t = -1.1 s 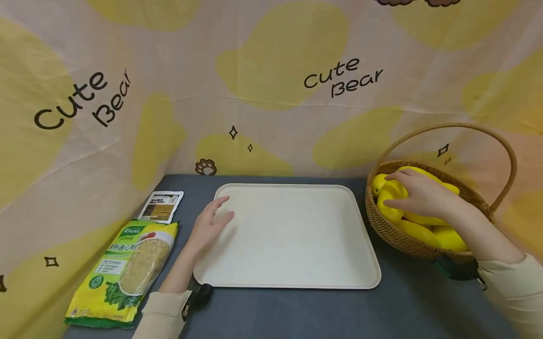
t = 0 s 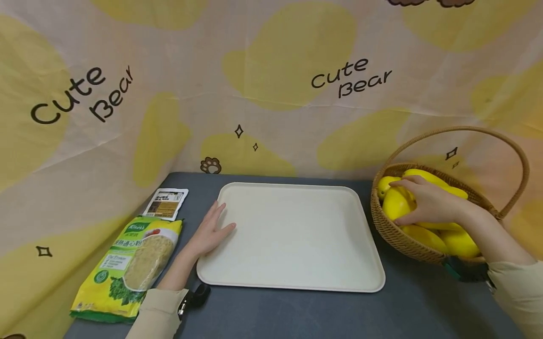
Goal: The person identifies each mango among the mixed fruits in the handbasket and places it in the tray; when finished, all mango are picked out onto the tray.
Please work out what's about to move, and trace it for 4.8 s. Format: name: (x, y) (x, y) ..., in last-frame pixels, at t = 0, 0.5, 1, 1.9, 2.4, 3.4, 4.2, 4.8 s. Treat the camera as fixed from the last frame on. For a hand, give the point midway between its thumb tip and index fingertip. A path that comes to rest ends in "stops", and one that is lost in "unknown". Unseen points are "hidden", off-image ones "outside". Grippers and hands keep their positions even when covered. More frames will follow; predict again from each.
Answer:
yellow mango: (396, 204) (403, 196) (362, 195) (269, 200) (250, 199) (236, 199) stops
right hand: (389, 204) (399, 193) (360, 191) (270, 196) (250, 195) (239, 197) (238, 198) (246, 190)

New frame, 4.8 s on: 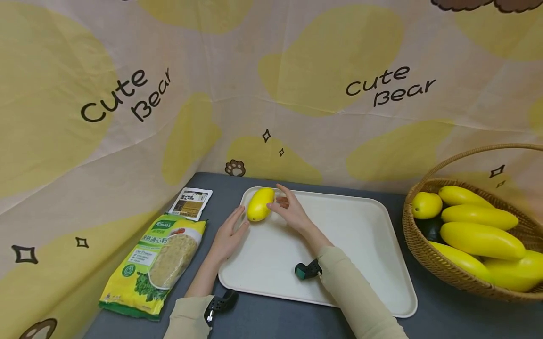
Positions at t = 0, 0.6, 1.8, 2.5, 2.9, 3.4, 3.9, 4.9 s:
yellow mango: (482, 240) (482, 240) (478, 237) (478, 229) (459, 224) (401, 221) (348, 226) (302, 214)
right hand: (269, 195) (315, 194) (472, 235) (472, 232) (455, 224) (394, 222) (343, 227) (301, 215)

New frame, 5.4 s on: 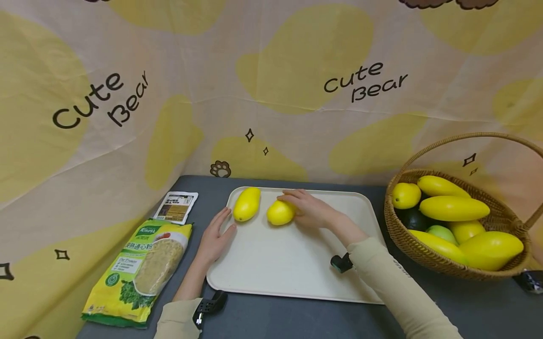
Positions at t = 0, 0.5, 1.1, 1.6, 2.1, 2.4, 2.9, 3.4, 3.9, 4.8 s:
yellow mango: (455, 208) (455, 208) (455, 208) (455, 208) (455, 208) (455, 208) (455, 208) (449, 207) (444, 207) (421, 199)
right hand: (283, 209) (273, 211) (271, 210) (271, 210) (283, 206) (307, 203) (382, 205) (446, 206) (436, 208) (414, 194)

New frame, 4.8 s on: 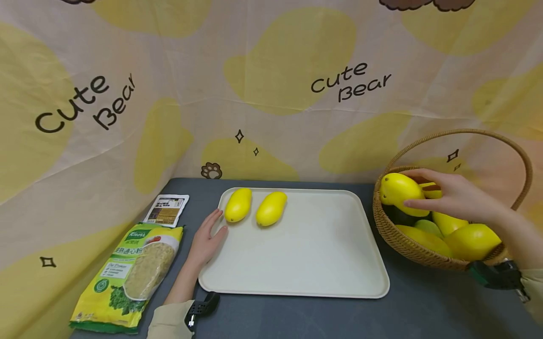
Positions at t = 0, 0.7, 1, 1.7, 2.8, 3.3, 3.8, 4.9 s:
yellow mango: (405, 194) (337, 197) (323, 202) (305, 213) stops
right hand: (400, 190) (334, 199) (321, 206) (301, 213) (300, 218) (304, 218) (321, 212) (415, 175)

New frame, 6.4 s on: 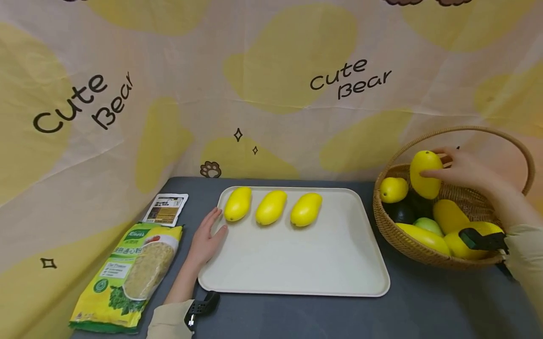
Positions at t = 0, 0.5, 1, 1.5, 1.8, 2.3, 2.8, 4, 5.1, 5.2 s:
yellow mango: (426, 174) (416, 184) (358, 201) (336, 210) stops
right hand: (426, 162) (422, 177) (359, 204) (335, 214) (335, 212) (331, 221) (330, 220) (334, 225) unknown

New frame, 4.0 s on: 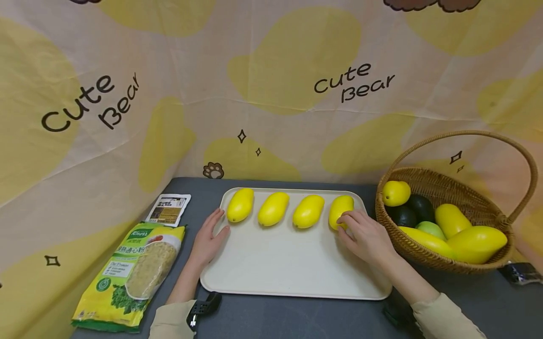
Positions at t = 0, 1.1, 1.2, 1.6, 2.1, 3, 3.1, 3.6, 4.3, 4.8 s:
yellow mango: (476, 245) (476, 245) (474, 244) (473, 243) (464, 217) (317, 241) (306, 243) (266, 252) (239, 256) (238, 257)

